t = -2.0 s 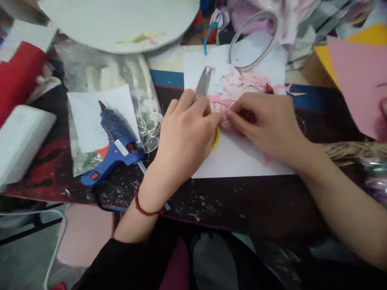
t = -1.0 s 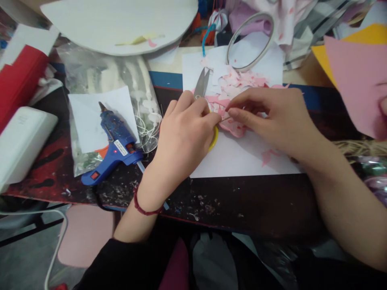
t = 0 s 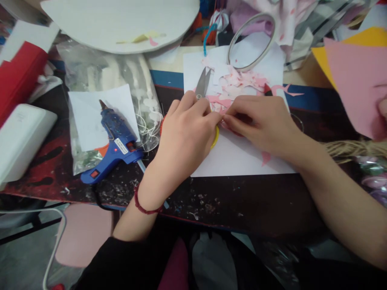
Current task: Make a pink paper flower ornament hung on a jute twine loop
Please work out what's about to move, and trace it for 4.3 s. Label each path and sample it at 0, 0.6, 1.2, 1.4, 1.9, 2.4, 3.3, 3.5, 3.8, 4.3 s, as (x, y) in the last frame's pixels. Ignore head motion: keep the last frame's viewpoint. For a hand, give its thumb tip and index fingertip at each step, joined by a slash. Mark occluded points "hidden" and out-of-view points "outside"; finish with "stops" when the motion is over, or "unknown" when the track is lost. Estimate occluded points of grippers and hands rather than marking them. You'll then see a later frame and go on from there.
left hand: (220, 120)/(217, 127) (224, 123)/(218, 127) (223, 123)/(218, 127) (223, 121)/(220, 127) (220, 120)/(213, 126) (220, 117)/(214, 125) (222, 117)/(216, 116) (222, 117)/(216, 116) (220, 119)/(213, 122) (223, 115)/(211, 124)
right hand: (223, 119)/(232, 129) (219, 110)/(236, 129) (230, 126)/(229, 124) (226, 124)/(227, 123) (220, 122)/(220, 122) (226, 121)/(228, 119) (222, 121)/(220, 123) (223, 121)/(218, 124) (222, 122)/(217, 127) (221, 124)/(221, 126)

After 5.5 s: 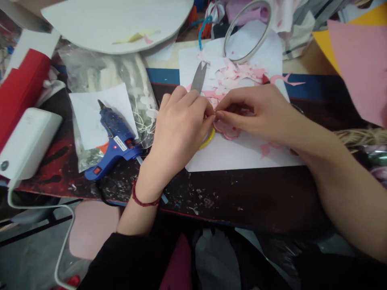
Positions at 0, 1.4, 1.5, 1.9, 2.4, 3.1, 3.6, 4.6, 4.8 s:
jute twine loop: (298, 110) (303, 113) (303, 113) (306, 113) (307, 113) (304, 113) (308, 113) (300, 113) (300, 113)
left hand: (213, 113)/(208, 119) (213, 118)/(212, 120) (215, 117)/(212, 120) (215, 119)/(212, 121) (216, 117)/(214, 124) (211, 117)/(209, 123) (220, 112)/(211, 128) (217, 114)/(214, 125) (212, 112)/(213, 121)
right hand: (215, 118)/(216, 123) (220, 120)/(219, 124) (219, 119)/(219, 123) (220, 120)/(219, 123) (220, 120)/(218, 123) (218, 120)/(221, 124) (223, 121)/(228, 128) (222, 129)/(225, 134) (221, 129)/(223, 135)

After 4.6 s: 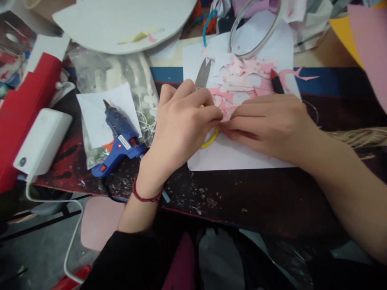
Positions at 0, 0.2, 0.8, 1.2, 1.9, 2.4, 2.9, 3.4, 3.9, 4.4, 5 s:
pink paper flower ornament: (229, 126) (228, 126) (233, 128) (232, 128) (231, 128) (232, 131) (231, 130) (234, 130) stops
left hand: (220, 112)/(217, 123) (215, 110)/(216, 119) (217, 115)/(217, 120) (217, 111)/(215, 119) (222, 114)/(220, 124) (211, 115)/(210, 128) (210, 118)/(211, 127) (210, 117)/(212, 129) (211, 111)/(216, 118) (209, 107)/(211, 116) (213, 107)/(208, 117)
right hand: (225, 128)/(229, 132) (224, 127)/(227, 133) (221, 121)/(227, 123) (221, 121)/(227, 125) (224, 130)/(229, 131) (223, 131)/(227, 131) (225, 129)/(227, 133) stops

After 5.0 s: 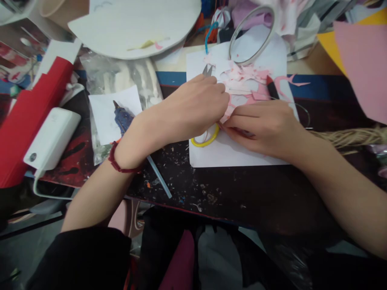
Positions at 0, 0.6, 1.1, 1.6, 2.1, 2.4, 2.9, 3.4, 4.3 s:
left hand: (215, 109)/(210, 117) (215, 107)/(216, 112) (219, 107)/(214, 113) (220, 104)/(215, 110) unknown

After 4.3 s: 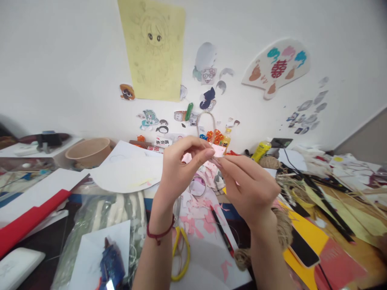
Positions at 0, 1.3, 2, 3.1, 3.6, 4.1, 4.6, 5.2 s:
pink paper flower ornament: (216, 163) (225, 167) (229, 167) (229, 163) (231, 164) (234, 165) (242, 170) (249, 184)
jute twine loop: (206, 127) (212, 133) (246, 126) (266, 143) (268, 149) (270, 143) (279, 151) (292, 149)
left hand: (215, 150)/(211, 151) (224, 156)/(221, 161) (231, 152)/(232, 155) (230, 154)/(230, 155) (230, 153)/(231, 156) (232, 154)/(232, 156) (246, 159)/(240, 160) (257, 171)/(249, 171)
right hand: (223, 162)/(216, 162) (236, 158)/(232, 154) (240, 154)/(237, 153) (240, 155)/(238, 156) (244, 155)/(240, 159) (241, 156)/(249, 146) (248, 152)/(248, 154) (259, 151)/(258, 154)

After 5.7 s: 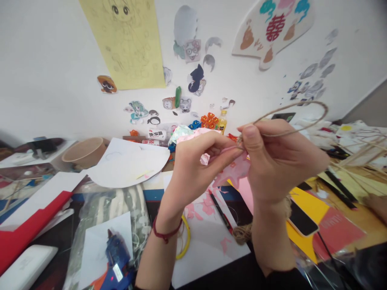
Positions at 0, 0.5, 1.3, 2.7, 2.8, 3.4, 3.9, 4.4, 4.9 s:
pink paper flower ornament: (234, 169) (235, 169) (226, 159) (219, 147) (219, 147) (222, 149) (230, 156) (230, 159) (212, 274)
jute twine loop: (289, 119) (291, 119) (282, 119) (272, 136) (270, 142) (262, 110) (276, 117) (247, 104) (258, 223)
left hand: (243, 155)/(236, 156) (245, 156)/(238, 154) (223, 138)/(223, 137) (217, 136)/(227, 133) (217, 136)/(228, 133) (221, 138)/(226, 135) (232, 140)/(229, 137) (231, 139)/(230, 143) (209, 258)/(206, 244)
right hand: (247, 125)/(242, 132) (250, 125)/(243, 130) (234, 137)/(233, 135) (228, 134)/(227, 135) (228, 134)/(228, 137) (230, 135)/(238, 126) (240, 130)/(240, 131) (234, 137)/(234, 131) (217, 251)/(217, 232)

